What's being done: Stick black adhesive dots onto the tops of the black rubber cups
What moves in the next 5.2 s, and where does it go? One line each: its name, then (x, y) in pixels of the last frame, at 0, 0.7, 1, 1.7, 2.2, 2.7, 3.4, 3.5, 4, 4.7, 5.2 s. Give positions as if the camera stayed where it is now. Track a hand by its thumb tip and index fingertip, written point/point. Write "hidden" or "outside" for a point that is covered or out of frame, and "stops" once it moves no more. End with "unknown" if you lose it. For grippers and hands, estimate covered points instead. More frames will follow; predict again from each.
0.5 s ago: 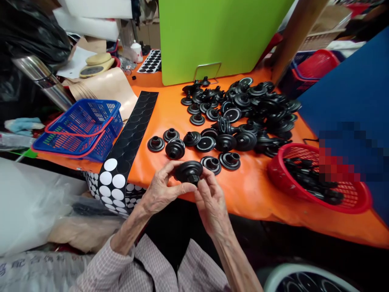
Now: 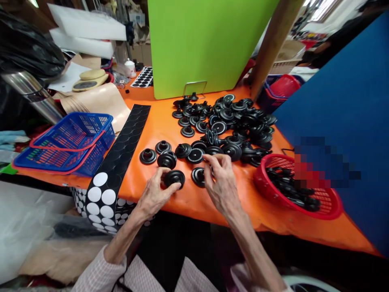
black rubber cup: (174, 179) (163, 165) stops
black rubber cup: hidden (202, 152) (206, 160) (181, 179) (177, 184) (177, 190) (188, 192) (189, 193) (192, 194) (184, 177) (188, 183)
small black ring: hidden hidden hidden hidden hidden (220, 198) (200, 198) (200, 199) hidden hidden (189, 189)
left hand: (179, 182)/(173, 173) (179, 162)/(180, 160) (193, 154)/(189, 153) (189, 190)/(184, 170) (180, 175)/(182, 182) (181, 185)/(183, 188) (193, 192)/(194, 191) (194, 194)/(194, 193) (202, 205)/(199, 194) (185, 181)/(181, 176) (187, 191)/(186, 182)
right hand: (204, 167)/(197, 158) (206, 149)/(203, 156) (215, 155)/(208, 165) (279, 181)/(267, 174) (276, 174)/(274, 172) (219, 202)/(217, 188) (198, 203)/(199, 192) (197, 205)/(195, 192) (198, 199)/(197, 193) (184, 185)/(186, 176) (187, 192)/(190, 181)

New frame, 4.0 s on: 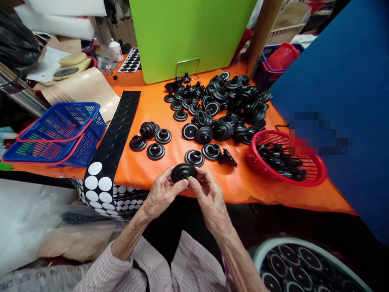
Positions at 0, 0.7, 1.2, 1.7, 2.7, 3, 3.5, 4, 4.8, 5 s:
black rubber cup: (184, 173) (173, 156) (176, 161) (168, 142) stops
black rubber cup: hidden hidden hidden hidden (192, 158) (186, 164) (175, 170) (175, 169) (183, 170) (185, 171)
black rubber cup: hidden hidden hidden hidden (199, 138) (199, 135) (189, 142) stops
small black ring: hidden hidden hidden hidden hidden hidden hidden (213, 176) (192, 177) (191, 179)
left hand: (191, 181)/(190, 172) (175, 161)/(172, 157) (177, 170)/(177, 162) (178, 147)/(170, 137) (188, 152)/(194, 152) (185, 163)/(185, 160) (175, 163)/(175, 164) (176, 164)/(177, 164) (188, 173)/(187, 168) (191, 174)/(190, 167)
right hand: (188, 177)/(189, 172) (175, 165)/(177, 157) (177, 171)/(180, 161) (187, 133)/(179, 125) (205, 134)/(198, 133) (203, 133)/(202, 130) (266, 146)/(261, 145) (213, 179)/(212, 168) (192, 182)/(187, 170) (194, 178)/(195, 166)

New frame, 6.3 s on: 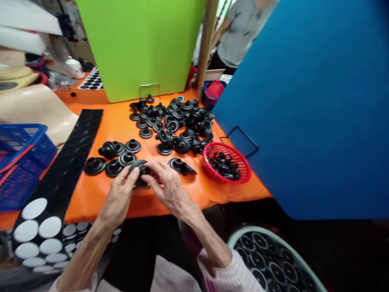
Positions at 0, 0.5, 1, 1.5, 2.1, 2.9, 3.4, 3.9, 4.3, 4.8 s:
black rubber cup: (134, 173) (130, 163) stops
black rubber cup: (140, 171) (141, 190) (142, 183) (149, 194) (151, 192) (150, 191) (140, 168) stops
black rubber cup: hidden hidden hidden hidden hidden hidden hidden (164, 147) (143, 192) (144, 191)
small black ring: hidden hidden (199, 168) (173, 191) (159, 194) hidden hidden hidden hidden hidden
left hand: (142, 169)/(143, 165) (141, 183)/(146, 183) (141, 178)/(144, 176) (150, 191)/(152, 186) (157, 195)/(157, 185) (153, 193)/(153, 183) (144, 171)/(138, 159) (148, 154)/(153, 156) (140, 186)/(144, 184) (139, 185)/(145, 185)
right hand: (152, 170)/(149, 164) (223, 154)/(222, 152) (203, 171)/(199, 165) (173, 195)/(170, 186) (162, 201)/(161, 184) (155, 194)/(155, 186) (164, 137)/(164, 138) (168, 143)/(161, 152) (223, 156)/(219, 157) (221, 160)/(217, 160)

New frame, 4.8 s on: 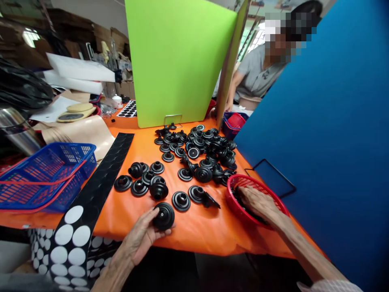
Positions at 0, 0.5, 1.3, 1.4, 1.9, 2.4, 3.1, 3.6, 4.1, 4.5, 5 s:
black rubber cup: (163, 216) (160, 217) (168, 224) (168, 227) (175, 225) (179, 229) (166, 227) (165, 216) (163, 192) stops
black rubber cup: (210, 200) (210, 200) (210, 200) (210, 200) (210, 200) (210, 200) (210, 200) (210, 200) (211, 201) (178, 214) (167, 215)
small black ring: hidden hidden (184, 224) (182, 224) hidden hidden (169, 224) hidden hidden hidden hidden
left hand: (159, 209)/(164, 209) (160, 207)/(165, 209) (170, 216)/(172, 213) (171, 217)/(173, 213) (179, 223)/(179, 218) (179, 230)/(179, 220) (168, 225)/(168, 210) (165, 212)/(162, 203) (161, 194)/(154, 188) (178, 209)/(182, 209) (166, 208)/(170, 209)
right hand: (244, 195)/(239, 193) (245, 188)/(241, 188) (185, 230)/(183, 219) (182, 231)/(181, 220) (178, 233)/(180, 216) (180, 232)/(176, 223) (170, 226)/(174, 211) (176, 222)/(175, 209) (217, 201)/(213, 202) (225, 204)/(220, 197) (245, 197)/(247, 197)

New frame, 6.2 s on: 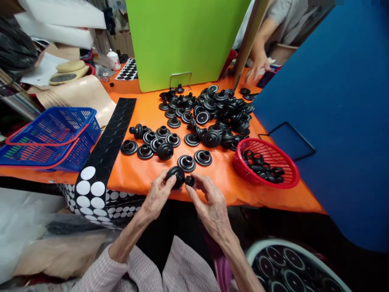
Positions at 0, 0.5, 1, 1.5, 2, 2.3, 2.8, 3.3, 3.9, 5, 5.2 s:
black rubber cup: (175, 177) (179, 178) (177, 175) (167, 156) stops
black rubber cup: hidden hidden hidden hidden (189, 156) (184, 175) (187, 185) (181, 180) (158, 175) (162, 174) (163, 175)
black rubber cup: hidden hidden hidden hidden (194, 156) (190, 175) (193, 186) (186, 182) hidden (211, 149) (211, 149)
left hand: (179, 177)/(181, 174) (185, 181)/(185, 173) (180, 178)/(181, 172) (167, 156)/(164, 150) (187, 141)/(196, 151) (179, 164)/(190, 168) (182, 177)/(192, 176) (170, 172)/(178, 171) (153, 167)/(159, 167) (159, 169)/(161, 169) (161, 171)/(163, 168)
right hand: (189, 186)/(188, 177) (189, 185)/(190, 171) (178, 180)/(180, 177) (209, 137)/(212, 130) (201, 153)/(194, 143) (183, 179)/(184, 163) (181, 193)/(186, 173) (170, 181)/(183, 170) (210, 134)/(219, 125) (254, 160)/(257, 160) unknown

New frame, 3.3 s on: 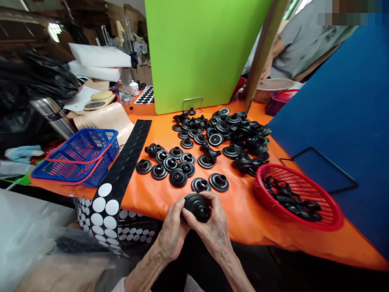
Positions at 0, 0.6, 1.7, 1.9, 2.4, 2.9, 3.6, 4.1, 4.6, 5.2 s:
black rubber cup: (196, 207) (172, 198) (176, 198) (177, 200) (178, 204) (186, 209) (187, 210) (188, 213) (192, 212) (178, 161)
black rubber cup: (201, 210) hidden (227, 173) (227, 173) (227, 173) (227, 173) (227, 173) (227, 173) (227, 173) hidden
small black ring: hidden hidden hidden hidden (224, 210) (203, 215) (216, 215) hidden hidden hidden
left hand: (185, 197)/(192, 197) (166, 190)/(172, 189) (174, 193)/(175, 192) (175, 196)/(177, 192) (180, 201)/(182, 198) (192, 211)/(191, 201) (192, 212)/(192, 203) (197, 219)/(195, 205) (197, 223)/(195, 209) (185, 162)/(180, 152)
right hand: (184, 207)/(197, 196) (226, 159)/(234, 150) (278, 189)/(281, 189) unknown

